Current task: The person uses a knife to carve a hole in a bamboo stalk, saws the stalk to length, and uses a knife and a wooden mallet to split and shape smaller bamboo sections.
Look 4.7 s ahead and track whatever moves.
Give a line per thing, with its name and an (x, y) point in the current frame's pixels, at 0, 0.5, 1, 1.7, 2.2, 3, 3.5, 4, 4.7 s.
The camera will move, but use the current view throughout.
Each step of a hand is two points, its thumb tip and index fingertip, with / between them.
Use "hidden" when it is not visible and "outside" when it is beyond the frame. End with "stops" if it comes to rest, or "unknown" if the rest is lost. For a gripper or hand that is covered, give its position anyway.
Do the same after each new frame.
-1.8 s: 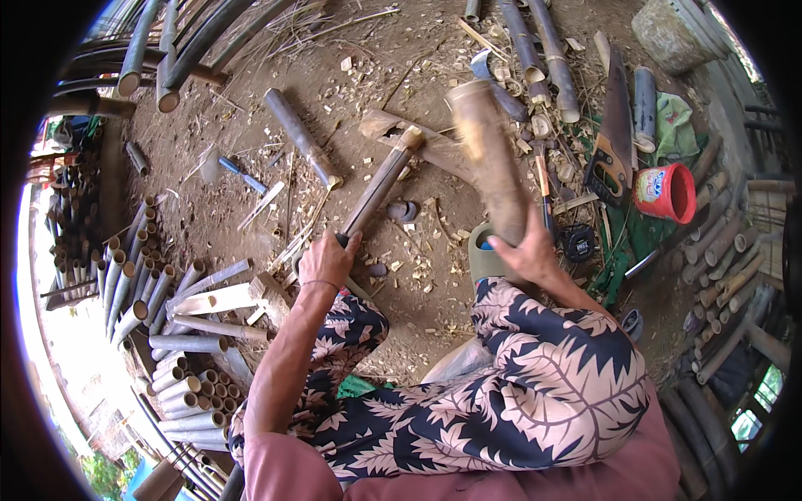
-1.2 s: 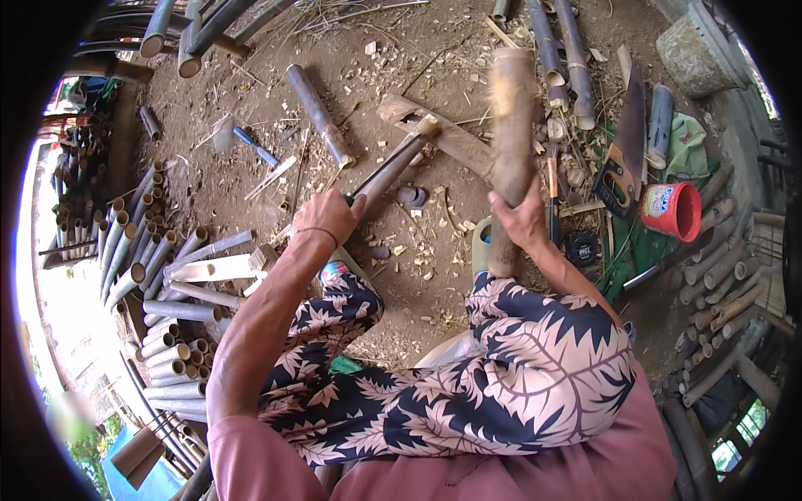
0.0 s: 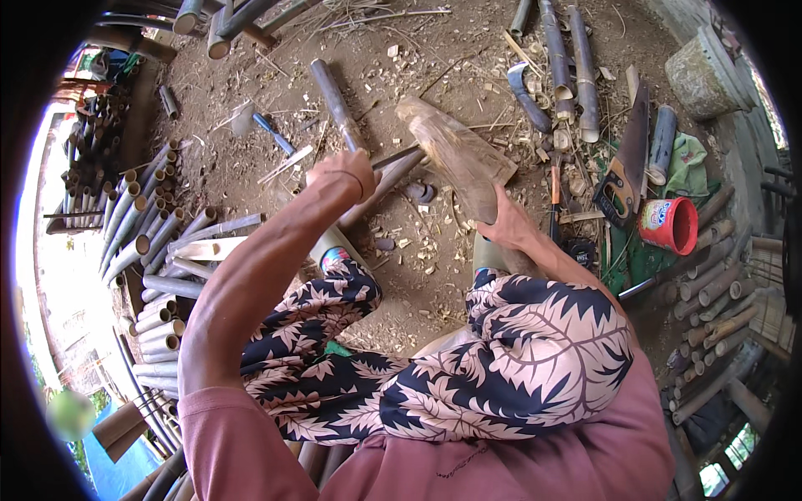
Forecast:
slotted brown bamboo tube: (380, 188) (380, 188) (380, 188) (372, 20) (365, 15) (369, 25) (376, 23) (378, 48) (384, 58)
thick wooden log mallet: (466, 169) (532, 150) (518, 139) stops
long knife with orange-brown handle: (382, 163) (382, 146) (463, 173) (403, 125) (390, 126) (409, 120) (431, 130) (444, 158) (451, 179)
long thin bamboo strip: hidden hidden hidden hidden hidden hidden (349, 94) (352, 125) (354, 140)
left hand: (377, 175)/(357, 180) (379, 164)/(345, 185) (354, 85)/(333, 94) (328, 35)/(323, 36) (330, 12)/(316, 16) (326, 30)/(318, 34) (351, 34)/(340, 19) (350, 53)/(341, 40) (359, 57)/(350, 42)
right hand: (481, 217)/(505, 178) (523, 176)/(549, 146) (449, 174)/(453, 178) (425, 154)/(423, 131) (399, 143)/(407, 137) (433, 143)/(438, 142) (462, 157)/(474, 158) (470, 185)/(481, 189) (469, 202)/(481, 217)

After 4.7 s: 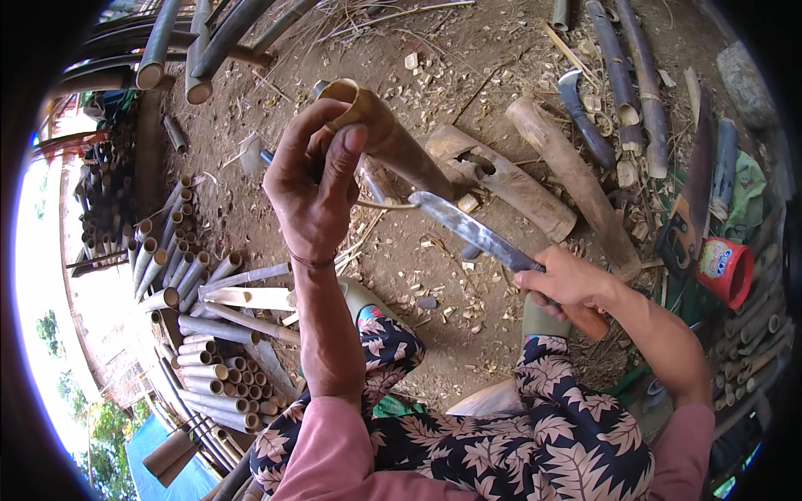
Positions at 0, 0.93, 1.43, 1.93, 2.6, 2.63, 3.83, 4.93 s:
slotted brown bamboo tube: (395, 145) (419, 120) (431, 244) (380, 239) (408, 241) stops
thick wooden log mallet: (578, 182) (578, 182) (578, 182) (578, 182) (568, 167) (566, 165) (672, 195) (675, 179)
long knife with orange-brown handle: (499, 249) (671, 264) (623, 121) (609, 126) (616, 140) stops
blue-handled chisel: (267, 157) (267, 157) (267, 157) (267, 157) (274, 165) (268, 161) (423, 131) (459, 128)
long thin bamboo strip: (376, 204) (370, 165) (367, 148) stops
left hand: (355, 136)/(338, 105) (365, 62)/(307, 14) (503, 187)/(479, 150) (485, 185)/(466, 162) (284, 168)/(278, 175) (284, 164)/(278, 169) (396, 103)/(434, 94) (498, 117)/(485, 133)
right hand: (520, 283)/(533, 296) (660, 314)/(689, 290) (631, 164)/(652, 130) (623, 169)/(639, 138) (598, 230)/(613, 188) (599, 231)/(617, 189) (660, 296)/(675, 240) (665, 294)/(662, 231)

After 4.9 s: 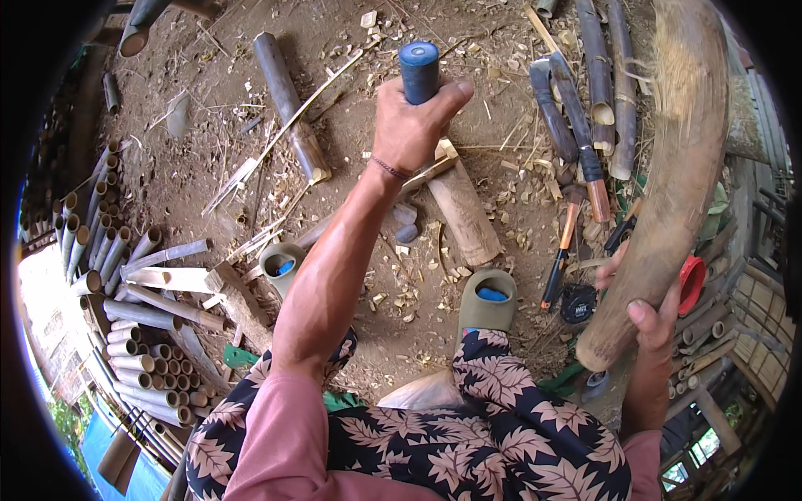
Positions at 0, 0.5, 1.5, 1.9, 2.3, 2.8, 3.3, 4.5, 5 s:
thick wooden log mallet: (672, 194) (661, 158) (472, 219) (646, 222) (671, 257) (584, 226) (659, 290) (445, 188) (509, 184)
blue-handled chisel: (420, 90) (474, 114) (370, 170) (506, 167) (502, 220) (488, 209) (483, 182) (362, 217) (295, 180)
left hand: (466, 86)/(446, 102) (503, 122)/(491, 124) (407, 153)/(400, 160) (505, 171)/(508, 145) (549, 237)/(523, 226) (533, 217)/(517, 209) (523, 193)/(510, 181) (397, 188)/(397, 195) (310, 150)/(290, 132)
right hand: (636, 308)/(633, 239) (620, 253)/(650, 164) (486, 290)/(510, 221) (592, 281)/(616, 236) (616, 307)/(637, 262) (541, 325)/(562, 281) (556, 328)/(578, 279) (462, 239)/(475, 205) (489, 238)/(505, 202)

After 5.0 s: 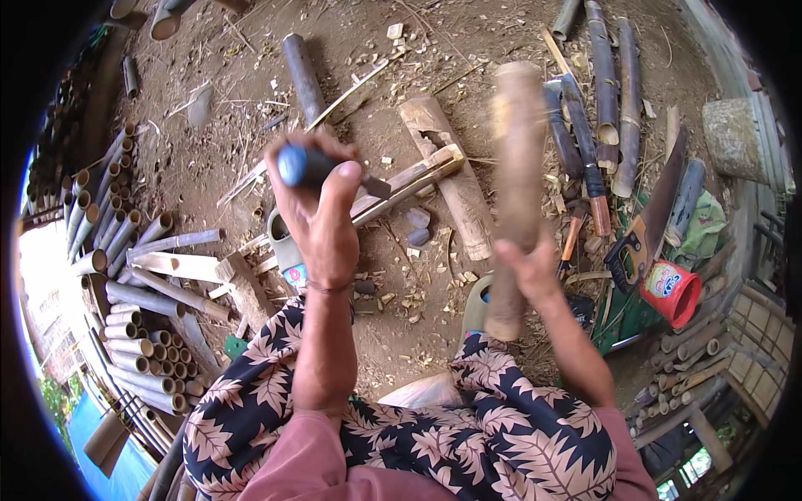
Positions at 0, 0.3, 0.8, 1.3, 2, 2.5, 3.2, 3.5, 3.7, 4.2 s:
thick wooden log mallet: (518, 194) (634, 152) (651, 110) (555, 139) (571, 202) (537, 216) (654, 250) (663, 257) (662, 256) (645, 193)
blue-handled chisel: (328, 174) (385, 108) (454, 96) (427, 119) (372, 181) (385, 188) (505, 206) (492, 214) (489, 212) (492, 185)
left hand: (344, 148)/(325, 130) (407, 57)/(392, 64) (491, 75)/(470, 86) (467, 105)/(456, 119) (369, 152)/(377, 167) (384, 162)/(392, 176) (544, 229)/(554, 212) (530, 239)/(536, 223) (525, 236)/(529, 222) (518, 203)/(520, 187)
right hand: (497, 243)/(512, 211) (610, 208)/(612, 176) (623, 159)/(630, 89) (549, 197)/(571, 126) (557, 249)/(559, 217) (500, 276)/(495, 238) (618, 316)/(620, 278) (617, 329)/(619, 284) (615, 334)/(621, 284) (556, 313)/(577, 247)

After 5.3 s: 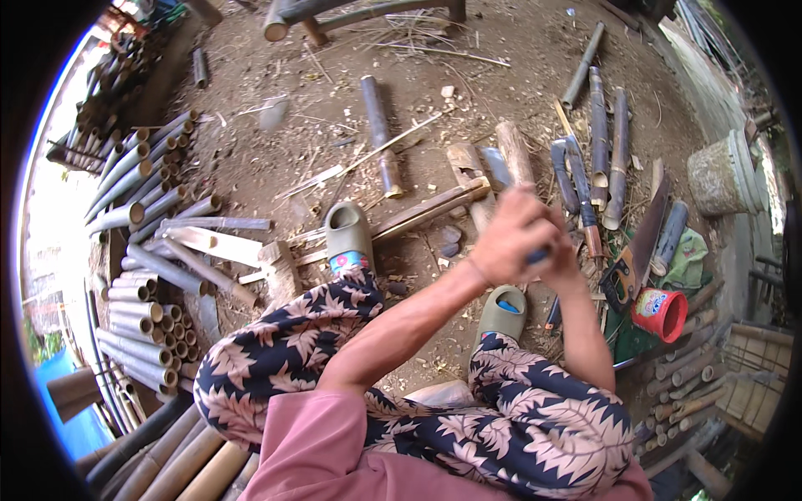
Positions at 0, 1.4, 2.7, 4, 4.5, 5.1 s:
slotted brown bamboo tube: (403, 219) (461, 275) (447, 246) (442, 228) (439, 224) (475, 199)
thick wooden log mallet: (518, 169) (534, 195) stops
blue-handled chisel: (519, 213) (502, 362) (493, 225) (447, 205) (444, 203) (464, 141)
left hand: (552, 253)/(554, 233) (458, 300)/(476, 314) (443, 271)/(471, 286) (438, 248)/(463, 262) (433, 250)/(461, 263) (439, 233)/(419, 213)
right hand: (558, 215)/(542, 209) (507, 398)/(511, 370) (491, 262)/(497, 241) (453, 227)/(455, 207) (448, 220)/(450, 204) (454, 228)/(459, 189)

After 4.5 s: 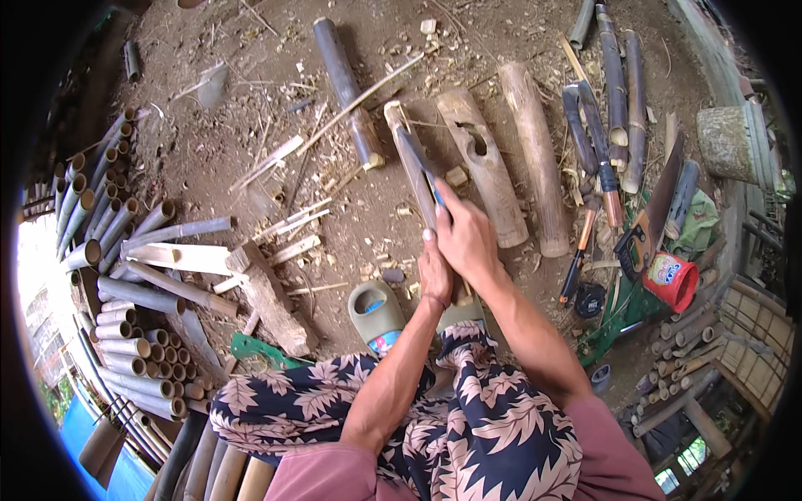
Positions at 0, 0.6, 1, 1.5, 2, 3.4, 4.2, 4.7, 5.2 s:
slotted brown bamboo tube: (424, 200) (483, 194) (468, 250) (457, 236) (451, 225) (449, 229) stops
blue-handled chisel: (429, 178) (459, 105) (543, 250) (504, 307) (488, 269) (497, 269) (447, 184) (502, 306) (491, 298)
left hand: (421, 232)/(453, 238) (427, 217)/(398, 194) (432, 223)/(475, 228) (448, 240)/(465, 245) (442, 224)/(461, 234) (426, 222)/(463, 236) (431, 224)/(462, 231) (424, 223)/(463, 236) (426, 224)/(468, 245)
right hand: (437, 199)/(437, 176) (455, 233)/(456, 174) (543, 310)/(541, 274) (516, 337)/(515, 311) (499, 297)/(498, 272) (510, 310)/(514, 277) (455, 207)/(458, 179) (516, 341)/(517, 312) (506, 332)/(507, 305)

